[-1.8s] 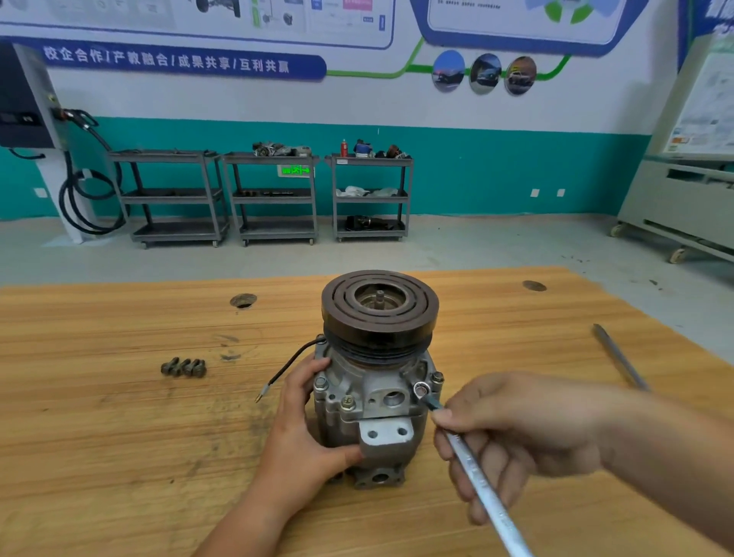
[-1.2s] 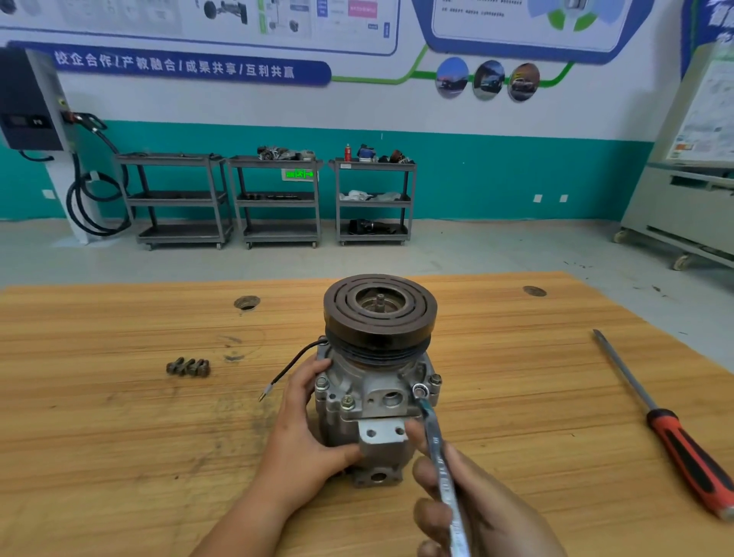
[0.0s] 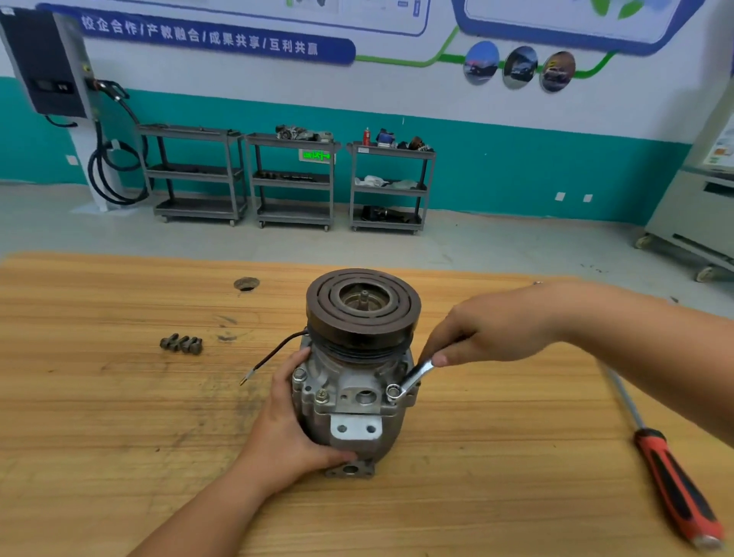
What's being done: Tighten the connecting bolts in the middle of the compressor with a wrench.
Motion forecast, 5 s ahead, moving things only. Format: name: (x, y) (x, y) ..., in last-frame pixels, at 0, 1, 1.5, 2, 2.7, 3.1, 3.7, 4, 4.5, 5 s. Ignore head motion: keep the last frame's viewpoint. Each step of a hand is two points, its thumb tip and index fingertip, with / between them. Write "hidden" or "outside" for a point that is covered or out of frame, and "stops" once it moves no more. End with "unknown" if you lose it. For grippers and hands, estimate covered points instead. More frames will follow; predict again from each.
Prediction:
silver double-ended ring wrench: (452, 345) (302, 466) (398, 506) (491, 365) (510, 483) (317, 483) (499, 399) (481, 343) (452, 501) (437, 485)
hex-head compressor bolt: (393, 393) (382, 401) (375, 401) (398, 393) (391, 398) (388, 402) (397, 395) (396, 390) (385, 398) (383, 398)
left hand: (361, 463)/(310, 347) (355, 438)/(319, 354) (363, 459)/(316, 346) (362, 462)/(313, 345) (363, 459)/(313, 342) (356, 445)/(310, 343) (362, 460)/(310, 347) stops
right hand: (424, 358)/(414, 360) (345, 420)/(313, 414) outside/(374, 467) (445, 379)/(430, 377) (426, 421)/(450, 450) (342, 440)/(315, 440) (465, 393)/(450, 411) (438, 352)/(428, 361) (414, 445)/(405, 468) (422, 443)/(389, 418)

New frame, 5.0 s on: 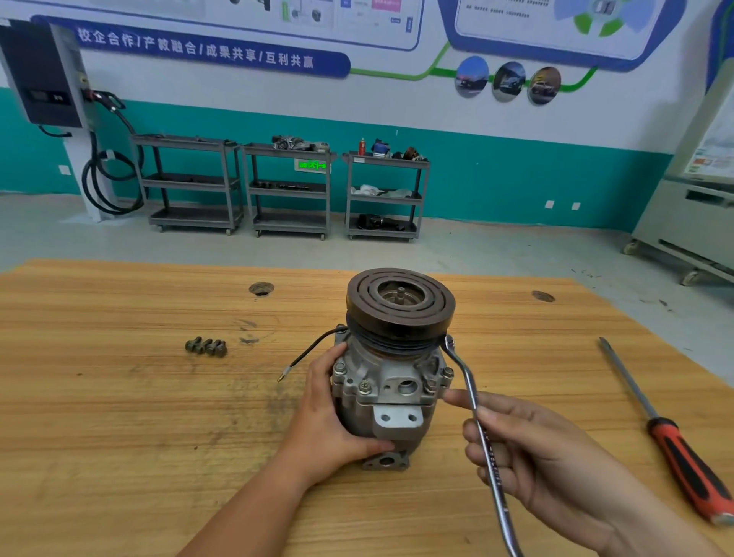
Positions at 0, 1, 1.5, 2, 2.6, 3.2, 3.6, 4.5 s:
silver double-ended ring wrench: (491, 462) (501, 349) (489, 469) (447, 467) (500, 335) (503, 460) (377, 446) (507, 346)
left hand: (400, 450)/(348, 338) (394, 446)/(349, 343) (396, 447)/(348, 340) (396, 448)/(350, 342) (390, 443)/(347, 344) (393, 446)/(348, 342) (385, 439)/(351, 348) (392, 448)/(348, 343)
right hand: (473, 424)/(439, 403) (473, 349)/(466, 366) (451, 425)/(457, 447) (452, 434)/(415, 404) (463, 352)/(448, 354) (458, 413)/(474, 446) (404, 402)/(369, 400) (467, 354)/(452, 358)

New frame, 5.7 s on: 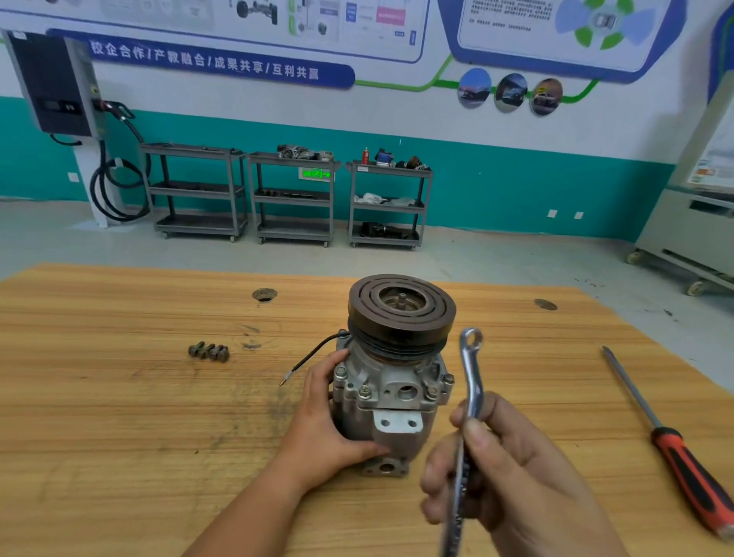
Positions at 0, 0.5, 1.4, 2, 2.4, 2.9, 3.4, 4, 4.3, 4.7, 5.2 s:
silver double-ended ring wrench: (463, 459) (516, 362) (379, 459) (459, 470) (529, 374) (491, 339) (468, 334) (481, 339) (472, 340) (532, 384) (377, 445)
left hand: (396, 452)/(349, 348) (392, 452)/(350, 350) (395, 431)/(349, 346) (391, 454)/(350, 349) (390, 450)/(347, 350) (390, 451)/(349, 349) (393, 454)/(349, 349) (392, 454)/(352, 351) (391, 453)/(349, 350) (388, 452)/(350, 350) (397, 443)/(350, 347)
right hand: (470, 455)/(430, 435) (462, 370)/(459, 381) (407, 391)/(379, 389) (431, 453)/(386, 451) (490, 387)/(497, 404) (456, 359)/(465, 375) (444, 357)/(446, 373) (447, 362)/(458, 381) (443, 358)/(447, 377) (458, 380)/(490, 407) (408, 378)/(382, 394)

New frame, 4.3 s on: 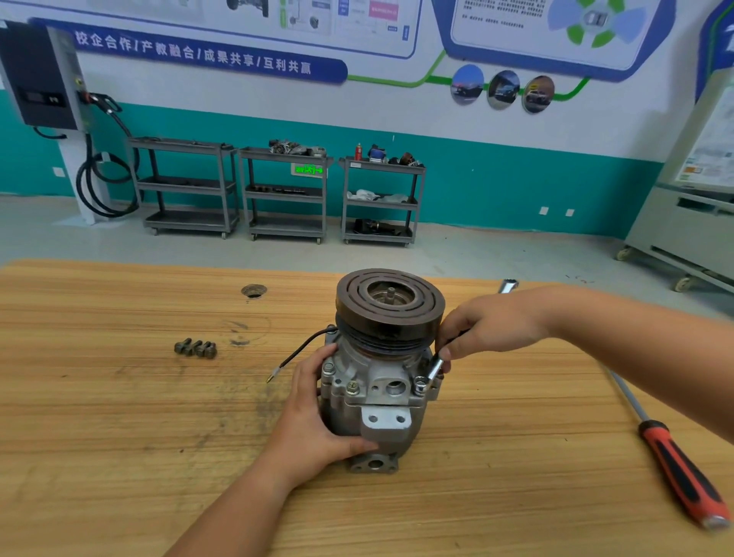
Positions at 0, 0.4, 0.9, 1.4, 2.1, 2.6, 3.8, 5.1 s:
silver double-ended ring wrench: (462, 334) (521, 378) (363, 442) (449, 484) (476, 334) (462, 481) (514, 347) (359, 435)
left hand: (380, 449)/(338, 345) (378, 448)/(339, 346) (386, 439)/(339, 342) (381, 454)/(339, 343) (380, 454)/(339, 344) (380, 451)/(338, 343) (382, 453)/(341, 341) (379, 420)/(334, 341)
right hand: (432, 353)/(436, 372) (448, 375)/(479, 402) (396, 373)/(368, 389) (425, 480)/(390, 478) (441, 352)/(456, 367) (431, 414)/(438, 456) (469, 357)/(456, 360) (380, 402)/(358, 382)

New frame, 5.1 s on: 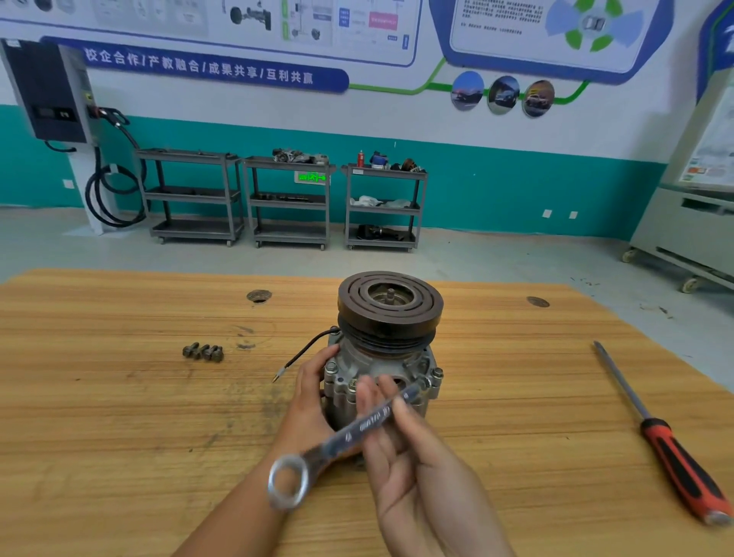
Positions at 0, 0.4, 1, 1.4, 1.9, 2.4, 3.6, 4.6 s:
silver double-ended ring wrench: (360, 428) (487, 464) (464, 327) (516, 456) (366, 433) (513, 448) (365, 439) (488, 350)
left hand: (380, 418)/(336, 342) (383, 449)/(341, 343) (383, 448)/(341, 342) (379, 446)/(341, 347) (382, 418)/(342, 339) (380, 444)/(341, 345) (383, 430)/(343, 343) (381, 445)/(341, 345)
right hand: (380, 397)/(358, 378) (465, 430)/(435, 435) (437, 346)/(438, 358) (455, 399)/(472, 439) (398, 379)/(369, 404) (470, 410)/(483, 438) (395, 377)/(366, 394) (445, 358)/(485, 364)

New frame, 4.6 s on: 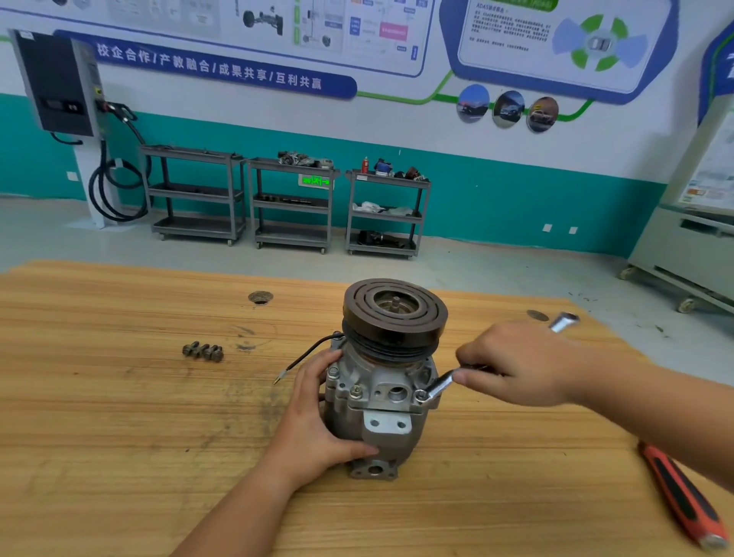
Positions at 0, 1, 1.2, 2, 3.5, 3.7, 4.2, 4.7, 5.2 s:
silver double-ended ring wrench: (491, 363) (459, 350) (488, 368) (364, 463) (461, 346) (478, 358) (478, 481) (365, 478) (517, 485)
left hand: (379, 454)/(344, 351) (380, 454)/(347, 353) (378, 455)/(346, 354) (379, 422)/(346, 354) (378, 453)/(346, 354) (379, 454)/(346, 353) (381, 459)/(347, 353) (384, 442)/(347, 350) (377, 458)/(347, 356)
right hand: (448, 369)/(487, 376) (434, 367)/(459, 363) (447, 382)/(487, 386) (412, 381)/(397, 406) (431, 374)/(442, 368) (437, 382)/(468, 383) (430, 409)/(455, 427) (420, 374)/(403, 390) (478, 435)/(466, 456)

